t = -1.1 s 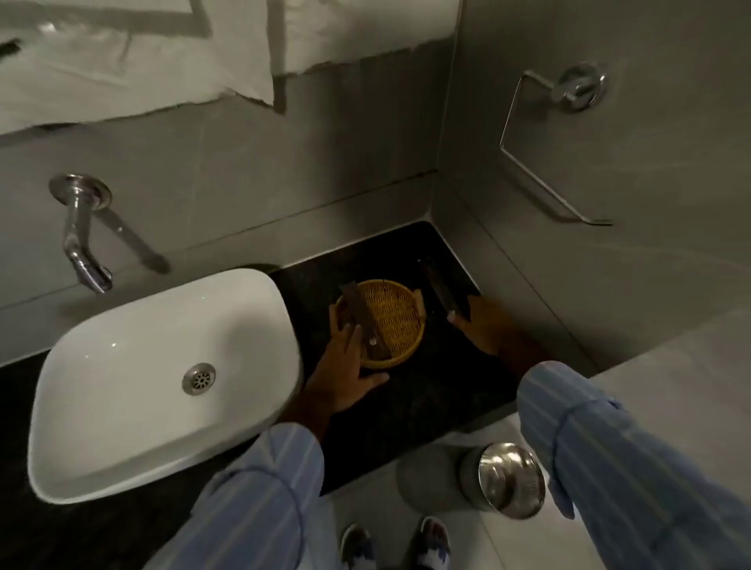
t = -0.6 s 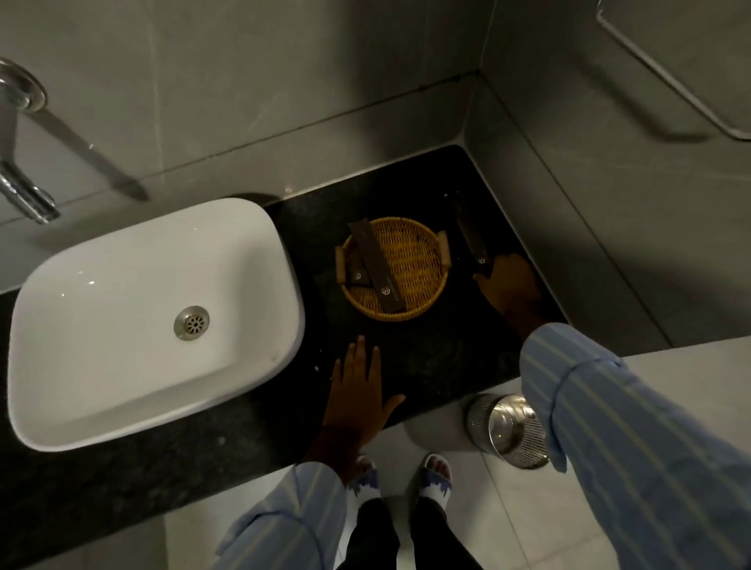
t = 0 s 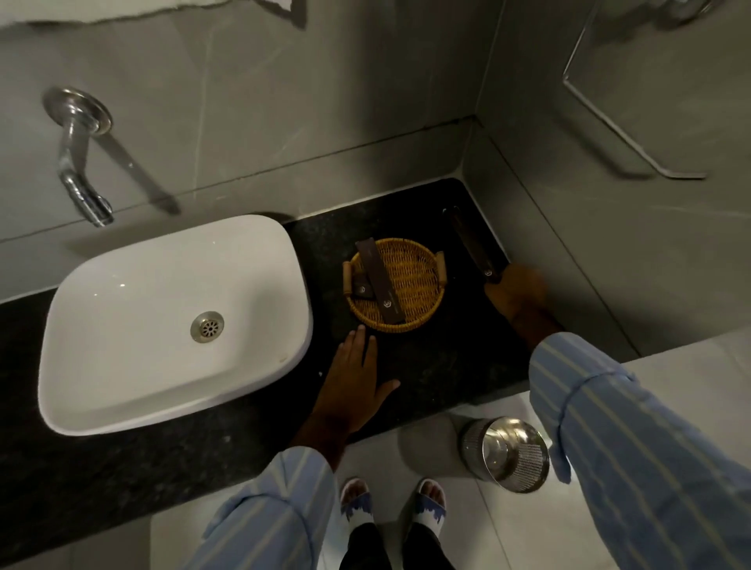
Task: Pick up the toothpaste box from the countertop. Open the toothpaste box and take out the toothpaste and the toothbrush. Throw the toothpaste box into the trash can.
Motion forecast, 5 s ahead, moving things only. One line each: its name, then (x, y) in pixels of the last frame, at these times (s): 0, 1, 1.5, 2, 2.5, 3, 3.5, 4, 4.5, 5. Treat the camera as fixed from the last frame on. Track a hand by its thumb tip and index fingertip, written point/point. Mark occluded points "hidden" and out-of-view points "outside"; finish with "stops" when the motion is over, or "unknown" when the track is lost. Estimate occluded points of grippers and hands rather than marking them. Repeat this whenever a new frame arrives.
long dark brown toothpaste box: (473, 244) (487, 116) (492, 63) (476, 16) outside outside outside outside outside (509, 146)
small red and blue toothpaste tube: hidden hidden hidden hidden hidden hidden (404, 33) (414, 23) (339, 65) (374, 165)
white toothbrush: hidden hidden hidden hidden hidden hidden (393, 70) (384, 60) (373, 48) (395, 167)
left hand: (398, 374)/(371, 331) (411, 25)/(409, 38) outside outside (349, 8)/outside (370, 2)/(412, 19) (392, 23)/(397, 27) (386, 63)/(392, 53) (322, 101)/(330, 94) (363, 198)/(365, 194)
right hand: (490, 285)/(500, 289) (548, 191)/(552, 172) (573, 146)/(570, 121) (490, 36)/(459, 108) outside outside outside outside outside (524, 150)/(516, 156)

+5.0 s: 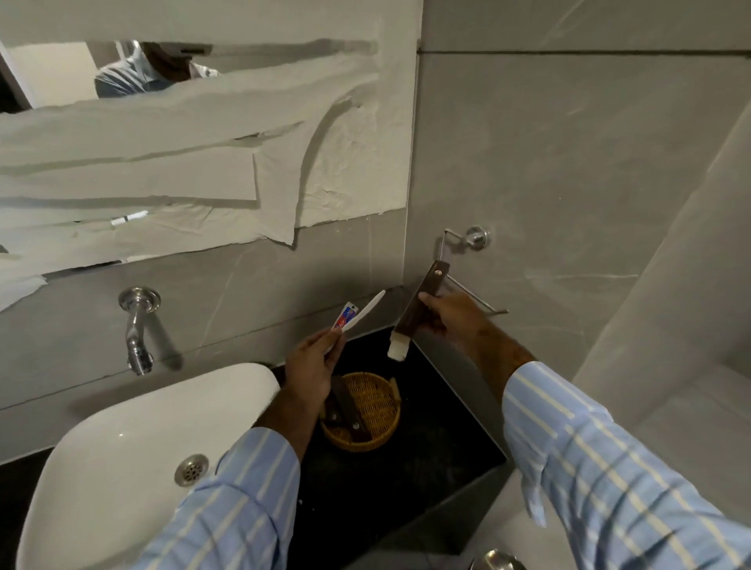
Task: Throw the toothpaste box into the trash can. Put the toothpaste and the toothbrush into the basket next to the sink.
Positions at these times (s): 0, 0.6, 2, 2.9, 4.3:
long dark brown toothpaste box: (420, 302) (449, 456) outside outside hidden
small red and blue toothpaste tube: (344, 317) (414, 429) (491, 512) (439, 432) (376, 381)
white toothbrush: (356, 317) (422, 433) (495, 521) (419, 433) (359, 388)
left hand: (339, 336)/(339, 333) (414, 447)/(410, 441) (479, 523)/(479, 507) (415, 416)/(407, 397) (353, 367)/(356, 361)
right hand: (420, 304)/(418, 307) (463, 445)/(459, 456) (523, 498)/(521, 502) (436, 437)/(432, 405) (377, 376)/(376, 371)

